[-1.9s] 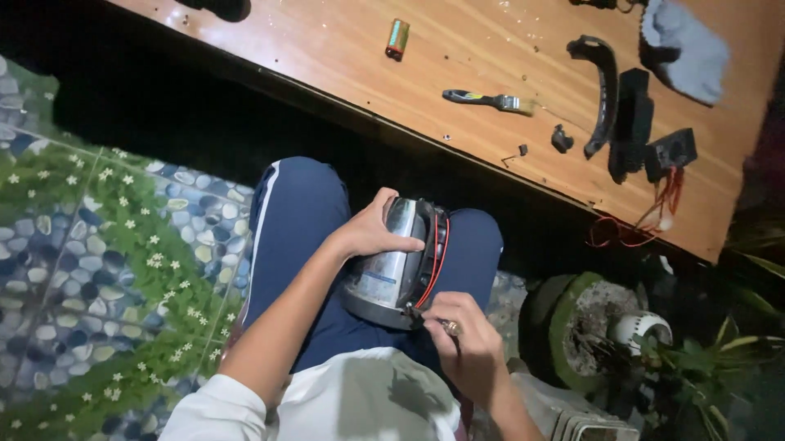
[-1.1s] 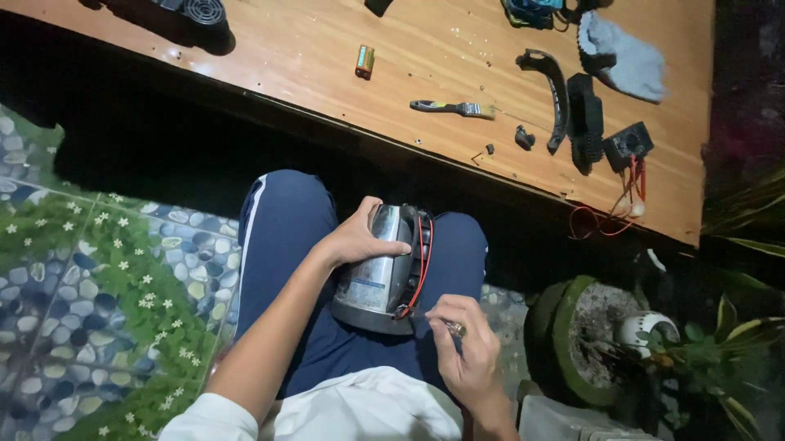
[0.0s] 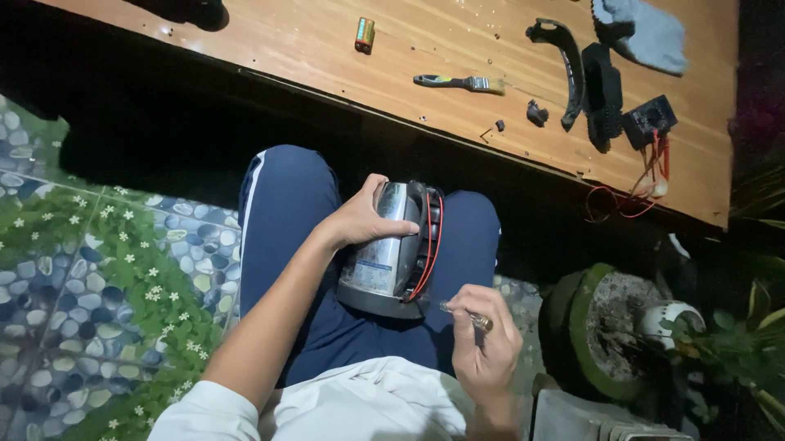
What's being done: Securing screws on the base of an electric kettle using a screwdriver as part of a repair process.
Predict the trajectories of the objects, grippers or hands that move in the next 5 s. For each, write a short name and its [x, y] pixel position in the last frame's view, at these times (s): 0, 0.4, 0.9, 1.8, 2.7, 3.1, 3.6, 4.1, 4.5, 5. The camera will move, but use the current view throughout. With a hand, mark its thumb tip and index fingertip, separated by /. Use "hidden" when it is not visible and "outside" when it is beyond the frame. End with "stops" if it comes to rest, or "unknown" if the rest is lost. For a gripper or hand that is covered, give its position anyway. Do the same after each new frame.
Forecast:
small screwdriver with brass-coloured cap: [465, 315] [459, 314] [456, 315] [440, 312] [461, 309] [464, 314] [463, 308] [420, 299] [424, 299] [426, 303]
right hand: [453, 308]/[451, 304] [446, 307]/[446, 303] [441, 308]/[444, 304] [425, 304]/[429, 298] [451, 303]/[447, 303] [454, 306]/[449, 308] [449, 303]/[445, 288] [421, 302]/[414, 282] [416, 300]/[417, 282] [418, 294]/[417, 283]

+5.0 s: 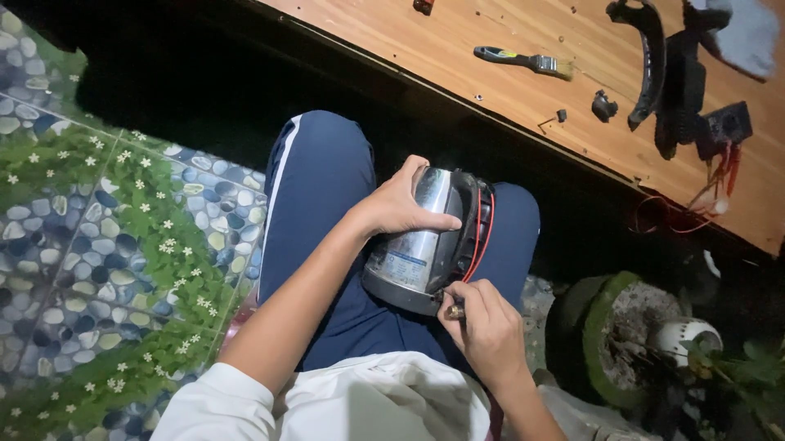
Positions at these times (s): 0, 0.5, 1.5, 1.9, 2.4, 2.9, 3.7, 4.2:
right hand: [450, 302]/[452, 291] [453, 302]/[454, 286] [450, 294]/[456, 281] [453, 298]/[456, 287] [456, 309]/[452, 284] [456, 300]/[452, 285] [450, 290]/[462, 276] [453, 291]/[461, 280]

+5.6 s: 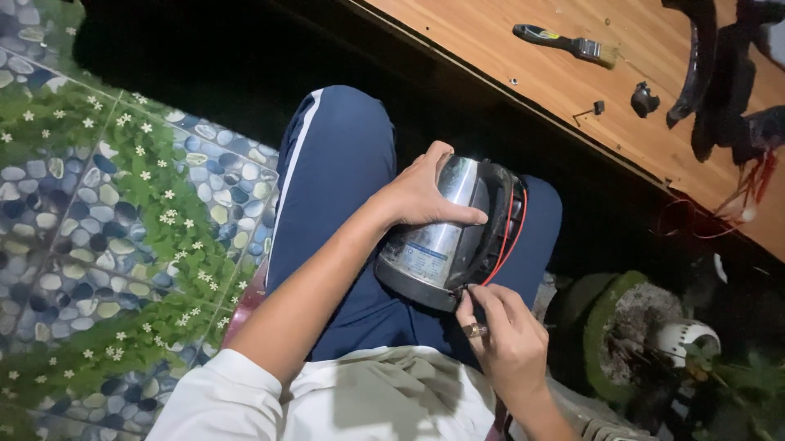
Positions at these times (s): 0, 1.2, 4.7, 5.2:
small screwdriver with brass-coloured cap: [475, 330] [520, 343] hidden hidden
right hand: [470, 299]/[478, 288] [480, 316]/[493, 306] unknown

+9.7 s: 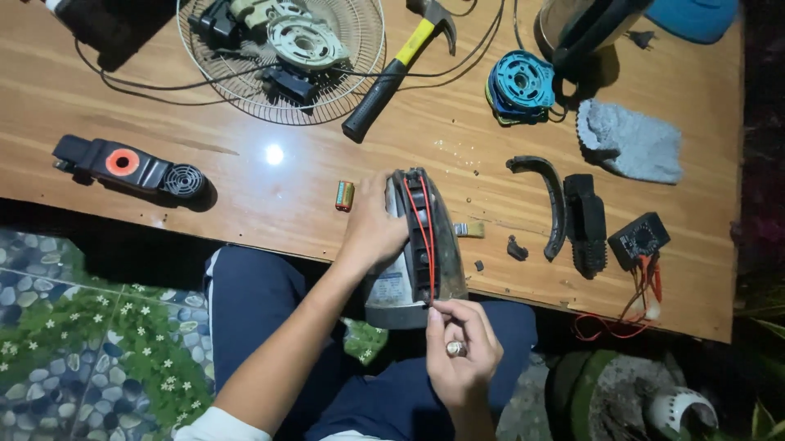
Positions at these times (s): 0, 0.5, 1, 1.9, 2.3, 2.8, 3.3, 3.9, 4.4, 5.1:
small screwdriver with brass-coloured cap: [454, 347] [452, 347] [449, 351] [462, 342] [466, 332] [470, 336] [474, 339] stops
left hand: [420, 209]/[395, 175] [422, 216]/[393, 181] [439, 235]/[393, 185] [433, 216]/[390, 183] [422, 210]/[389, 183] [424, 209]/[389, 184] [410, 203]/[390, 162] [418, 220]/[390, 166] [418, 223]/[385, 170] [434, 222]/[380, 173]
right hand: [435, 317]/[436, 307] [430, 319]/[432, 308] [428, 320]/[431, 310] [446, 314]/[451, 304] [451, 315]/[450, 297] [452, 307]/[454, 290] [455, 307]/[459, 288] [449, 312]/[450, 296] stops

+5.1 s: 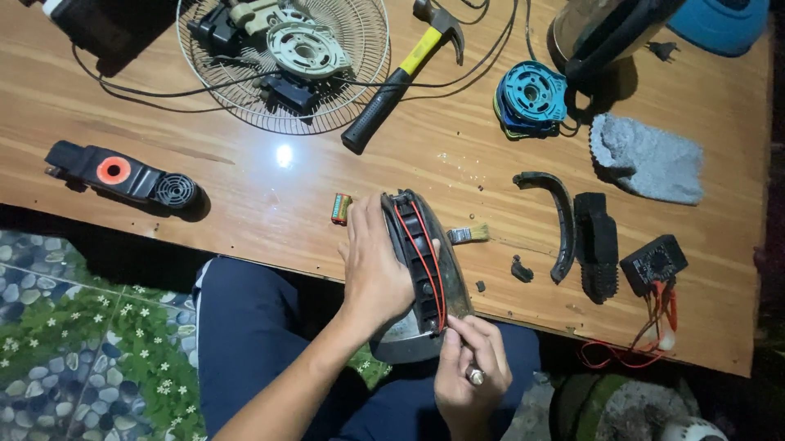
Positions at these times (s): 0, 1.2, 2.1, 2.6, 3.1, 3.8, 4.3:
small screwdriver with brass-coloured cap: [472, 371] [485, 369] [467, 342] [455, 349] [458, 350] [477, 348] [468, 346]
left hand: [435, 245]/[381, 193] [436, 257]/[384, 195] [436, 255]/[383, 194] [438, 256]/[383, 195] [438, 256]/[383, 195] [459, 245]/[407, 197] [462, 245]/[410, 196]
right hand: [450, 335]/[452, 320] [452, 343]/[459, 325] [435, 339]/[439, 330] [446, 347]/[448, 338] [446, 342]/[451, 341] [460, 337]/[463, 328] [461, 335]/[466, 331]

